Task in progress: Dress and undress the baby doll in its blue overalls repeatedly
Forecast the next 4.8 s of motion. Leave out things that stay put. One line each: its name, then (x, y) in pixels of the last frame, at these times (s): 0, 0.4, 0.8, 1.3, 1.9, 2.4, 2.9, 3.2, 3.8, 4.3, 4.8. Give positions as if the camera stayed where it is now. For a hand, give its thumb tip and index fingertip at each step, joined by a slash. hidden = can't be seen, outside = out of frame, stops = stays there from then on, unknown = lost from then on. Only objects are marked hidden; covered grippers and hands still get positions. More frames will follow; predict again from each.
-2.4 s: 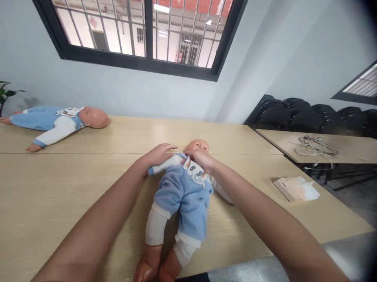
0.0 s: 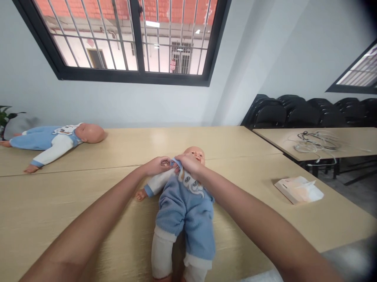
baby doll in white shirt: (187, 196) (187, 196) (186, 195) (184, 194) (184, 195) (186, 198) (184, 202) (186, 203) (185, 208) (189, 211) (188, 211)
blue doll overalls with elephant bib: (187, 206) (187, 205) (185, 204) (183, 203) (183, 203) (185, 211) (182, 217) (186, 220) (183, 222) (188, 223) (184, 220)
left hand: (174, 167)/(174, 166) (172, 163)/(170, 165) (173, 162)/(173, 165) (174, 157)/(176, 160) (171, 164)/(171, 162) (208, 203)/(207, 198) (203, 202)/(197, 195) (204, 200)/(202, 200) (197, 200)/(203, 202) (217, 199)/(212, 198) (206, 194)/(216, 197)
right hand: (174, 159)/(175, 164) (177, 160)/(179, 165) (178, 165)/(176, 162) (175, 159)/(174, 157) (200, 172)/(198, 177) (231, 197)/(230, 196) (225, 176)/(221, 172) (225, 180)/(220, 174) (222, 182)/(218, 176) (221, 185)/(228, 169) (203, 188)/(201, 186)

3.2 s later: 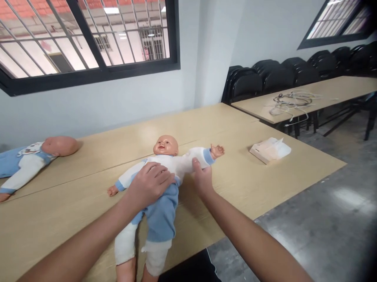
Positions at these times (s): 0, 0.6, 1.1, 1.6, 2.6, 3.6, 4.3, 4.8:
baby doll in white shirt: (158, 188) (158, 192) (160, 194) (162, 194) (163, 197) (161, 196) stops
blue doll overalls with elephant bib: (157, 203) (158, 209) (161, 214) (164, 210) (167, 217) (166, 216) (166, 217) (163, 216)
left hand: (172, 180)/(173, 182) (168, 183)/(175, 183) (183, 176)/(181, 177) (172, 175)/(182, 175) (176, 182)/(174, 173) (174, 181)/(171, 177) (173, 180)/(173, 171) (173, 183)/(173, 174)
right hand: (194, 157)/(193, 153) (190, 160)/(190, 155) (188, 162)/(196, 146) (178, 170)/(178, 169) (181, 170)/(181, 173) (180, 165)/(179, 170) (181, 165)/(178, 171) (183, 167)/(181, 172)

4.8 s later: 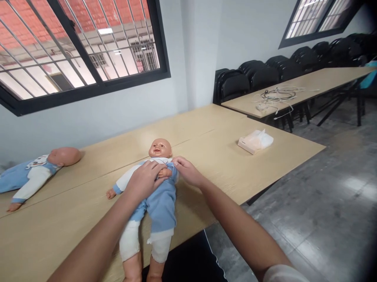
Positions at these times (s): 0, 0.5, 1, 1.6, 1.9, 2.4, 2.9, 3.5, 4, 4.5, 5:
baby doll in white shirt: (156, 189) (155, 190) (155, 190) (153, 191) (151, 191) (152, 193) (149, 192) (145, 191) (147, 191) (152, 188) (151, 186)
blue doll overalls with elephant bib: (155, 199) (154, 201) (149, 204) (148, 202) (145, 200) (148, 207) (143, 200) (140, 198) (143, 198) (150, 194) (146, 196)
left hand: (166, 177)/(166, 168) (166, 177)/(166, 169) (165, 184)/(171, 177) (166, 182)/(170, 178) (154, 179)/(158, 169) (165, 195)/(172, 192) (137, 158)/(136, 150) (131, 149)/(128, 143) (142, 154)/(141, 148) (146, 156)/(144, 149) (185, 187)/(189, 176)
right hand: (174, 161)/(173, 166) (175, 175)/(176, 176) (177, 172)/(178, 177) (174, 157)/(177, 164) (171, 157)/(175, 161) (166, 151)/(167, 155) (169, 160)/(165, 166) (171, 157)/(173, 161) (158, 180)/(161, 178) (169, 162)/(171, 167) (181, 156)/(174, 162)

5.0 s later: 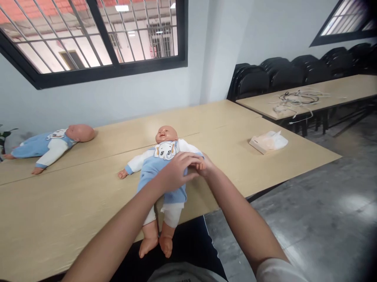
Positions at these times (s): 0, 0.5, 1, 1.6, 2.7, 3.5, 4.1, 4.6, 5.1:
blue doll overalls with elephant bib: (161, 174) (161, 174) (161, 179) (159, 179) (157, 182) (162, 177) (162, 178) (164, 179) (165, 176)
left hand: (198, 173)/(203, 164) (138, 203)/(139, 198) (137, 198)/(139, 200) (136, 204)/(141, 195) (134, 215)/(134, 209) (131, 215)/(134, 215) (169, 256)/(170, 242) (173, 243)/(171, 233) (167, 241)/(160, 229)
right hand: (193, 146)/(186, 151) (205, 158)/(203, 151) (142, 246)/(143, 243) (144, 257)/(136, 252) (149, 249)/(142, 243) (135, 236)/(132, 233) (183, 209)/(179, 203) (183, 219)/(180, 223) (176, 220)/(175, 226)

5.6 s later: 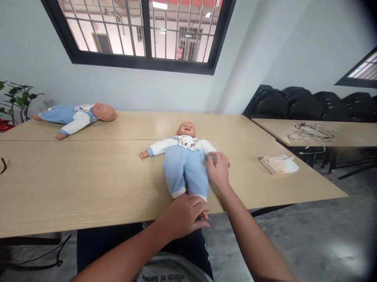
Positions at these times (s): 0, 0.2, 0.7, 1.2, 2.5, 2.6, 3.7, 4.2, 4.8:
blue doll overalls with elephant bib: (186, 167) (186, 166) (188, 172) (192, 178) (188, 175) (188, 175) (183, 174) stops
left hand: (212, 228)/(209, 212) (196, 178)/(198, 174) (172, 140)/(173, 140) (167, 145)/(171, 145) (169, 146)/(171, 147) unknown
right hand: (210, 156)/(209, 154) (205, 142)/(201, 141) (199, 142)/(194, 140) (160, 156)/(160, 156) (156, 152)/(152, 142) (171, 140)/(169, 132) (194, 143)/(188, 142) stops

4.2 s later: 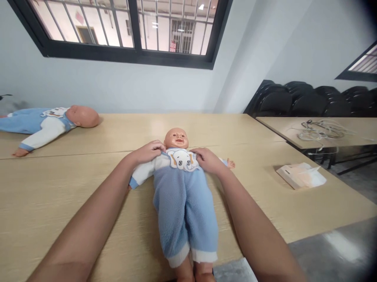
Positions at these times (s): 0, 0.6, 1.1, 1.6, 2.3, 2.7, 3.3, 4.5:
left hand: (160, 154)/(166, 154) (165, 153)/(167, 151) (162, 152)/(162, 151) (164, 151)/(165, 149) (160, 150)/(162, 149) (159, 154)/(162, 153) (158, 158)/(158, 157) (158, 158)/(163, 157)

